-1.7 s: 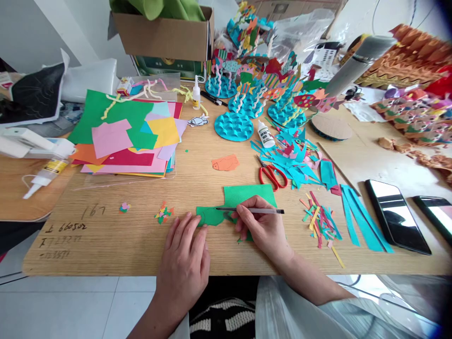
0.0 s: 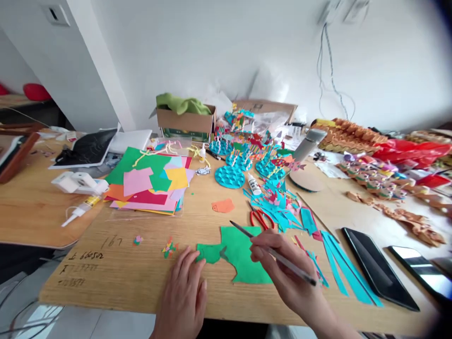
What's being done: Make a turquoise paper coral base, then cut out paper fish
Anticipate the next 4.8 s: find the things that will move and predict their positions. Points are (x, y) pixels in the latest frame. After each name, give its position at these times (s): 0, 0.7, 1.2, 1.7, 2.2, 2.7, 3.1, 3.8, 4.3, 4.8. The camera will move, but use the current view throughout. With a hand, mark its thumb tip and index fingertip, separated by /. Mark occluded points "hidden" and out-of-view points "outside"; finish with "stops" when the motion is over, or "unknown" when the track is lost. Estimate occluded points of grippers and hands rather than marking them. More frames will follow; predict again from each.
ballpoint pen: (273, 253) (211, 173) (210, 178) (210, 183) (210, 183) (210, 183) (210, 183) hidden hidden hidden
green paper sheet with notched edge: (242, 252) (242, 252) (242, 252) (242, 252) (242, 252) (247, 255) (245, 258) (232, 230) (214, 186) (220, 176)
red-handled scissors: (259, 218) (259, 218) (259, 218) (259, 218) (259, 218) (259, 218) (259, 218) (257, 218) (295, 208) (247, 229)
left hand: (200, 280)/(206, 262) (197, 278)/(202, 262) (199, 278)/(203, 263) (201, 278)/(205, 265) (202, 271)/(205, 257) (221, 260)/(218, 244) (227, 267)/(219, 268) (217, 246)/(209, 238) (223, 199)/(213, 194) (220, 199)/(216, 190)
right hand: (255, 250)/(249, 243) (211, 185)/(209, 181) (203, 187)/(205, 181) (228, 247)/(224, 239) (243, 266)/(241, 244) (248, 266)/(242, 256) (252, 267)/(246, 249) (271, 225)/(264, 221) (283, 221)/(279, 213) (246, 227)/(240, 239)

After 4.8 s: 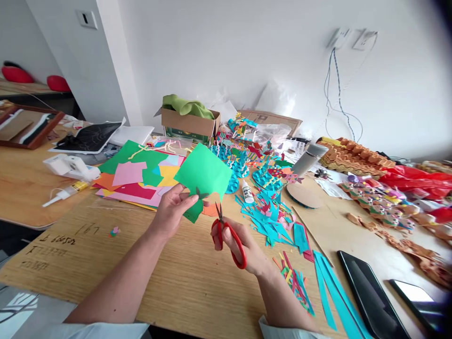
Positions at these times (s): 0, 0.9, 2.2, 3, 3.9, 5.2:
green paper sheet with notched edge: (204, 172) (211, 188) (222, 198) (221, 201) (220, 204) (222, 224)
red-handled scissors: (226, 233) (226, 233) (228, 234) (230, 234) (229, 234) (234, 251)
left hand: (202, 196)/(201, 188) (208, 205)/(208, 201) (212, 212)/(213, 205) (213, 217)/(214, 209) (211, 219)/(212, 190) (207, 245)/(220, 229)
right hand: (222, 228)/(217, 242) (219, 226)/(219, 243) (216, 234)/(225, 249) (217, 234)/(225, 250) (217, 235)/(225, 250) (220, 262)/(239, 269)

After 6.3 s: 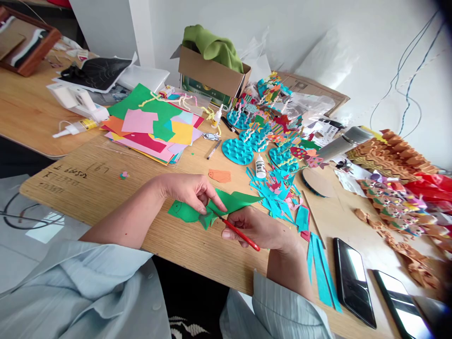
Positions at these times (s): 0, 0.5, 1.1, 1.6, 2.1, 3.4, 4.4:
green paper sheet with notched edge: (234, 201) (234, 200) (233, 200) (250, 238) (241, 233) (203, 187) (183, 192)
small green paper fish piece: hidden hidden (196, 196) (210, 174) (236, 170) (234, 138) (234, 138)
red-handled scissors: (234, 229) (234, 228) (297, 186) (285, 202) (270, 201) (244, 209) (241, 229)
left hand: (207, 220)/(228, 213) (208, 220)/(227, 213) (202, 201)/(218, 188) (212, 176)/(220, 160) (231, 171)/(242, 162) (187, 182)/(182, 184) (167, 186)/(157, 194)
right hand: (218, 238)/(241, 241) (217, 236)/(242, 239) (275, 182)/(274, 188) (268, 216)/(267, 210) (254, 214)/(257, 208) (246, 209)/(245, 213) (213, 181)/(215, 171)

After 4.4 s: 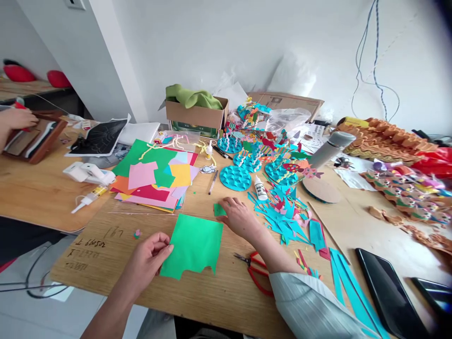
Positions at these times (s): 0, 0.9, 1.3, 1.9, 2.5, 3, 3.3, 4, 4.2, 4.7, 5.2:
green paper sheet with notched edge: (194, 246) (183, 233) (189, 242) (214, 251) (223, 250) stops
red-handled scissors: (256, 267) (256, 267) (256, 267) (260, 269) (262, 253) (255, 240) (267, 251) stops
pink paper sheet: (143, 174) (143, 174) (143, 174) (143, 174) (143, 174) (143, 174) (143, 174) (143, 174) (145, 173) (145, 170) (139, 156)
left hand: (178, 243)/(170, 251) (165, 237)/(159, 242) (171, 243)/(165, 248) (199, 253)/(192, 257) (182, 253)/(189, 241) (176, 271)/(181, 240) (171, 273)/(176, 243) (147, 186)/(148, 177) (146, 186)/(147, 179) (145, 185)/(144, 186) (123, 154)/(122, 154)
right hand: (219, 218)/(219, 205) (214, 186)/(213, 181) (224, 217)/(225, 206) (267, 272)/(269, 277) (262, 251)/(266, 259) (247, 263)/(246, 249) (233, 267)/(232, 251) (241, 257)/(238, 249) (239, 257)/(237, 249) (244, 255)/(238, 252) (246, 255)/(239, 253)

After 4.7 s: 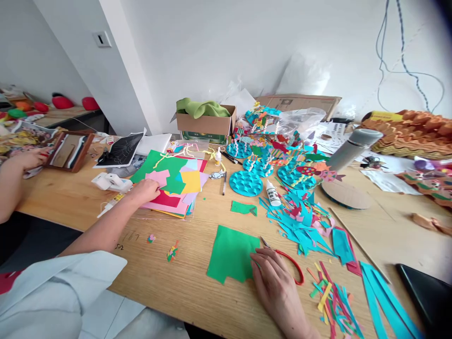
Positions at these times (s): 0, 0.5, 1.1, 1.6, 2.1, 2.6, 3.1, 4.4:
pink paper sheet: (158, 178) (153, 166) (230, 246) (238, 257) (234, 258) (233, 256) stops
left hand: (158, 191)/(158, 193) (139, 164)/(139, 163) (209, 231)/(208, 232) (224, 242)/(220, 236) (220, 249)/(217, 246) (219, 246)/(218, 243) (220, 245)/(216, 243) (217, 237)/(211, 241)
right hand: (255, 264)/(248, 260) (257, 264)/(250, 262) (259, 266)/(255, 235) (250, 257)/(252, 242) (279, 259)/(278, 251) (269, 226)/(265, 223) (242, 206)/(241, 200) (218, 172)/(216, 167)

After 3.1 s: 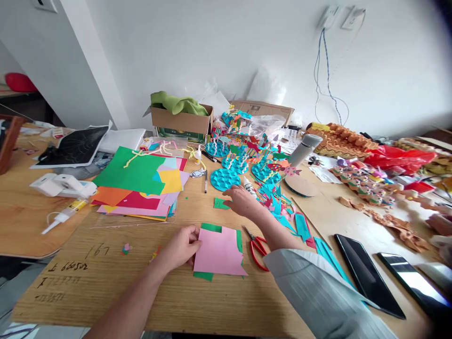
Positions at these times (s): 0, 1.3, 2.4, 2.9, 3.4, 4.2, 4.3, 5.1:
stack of white paper fish templates: (198, 173) (197, 167) (212, 218) (208, 217) stops
small white paper fish template: hidden hidden (216, 214) (234, 195) (217, 183) (197, 181) stops
left hand: (207, 243)/(203, 241) (203, 235)/(197, 240) (210, 217)/(210, 199) (208, 215)/(207, 201) stops
right hand: (225, 202)/(223, 196) (199, 170)/(197, 165) (219, 227)/(212, 214) (238, 198)/(234, 196) (220, 184)/(216, 182) (207, 187)/(208, 185) (218, 199)/(218, 195) (231, 209)/(230, 200)

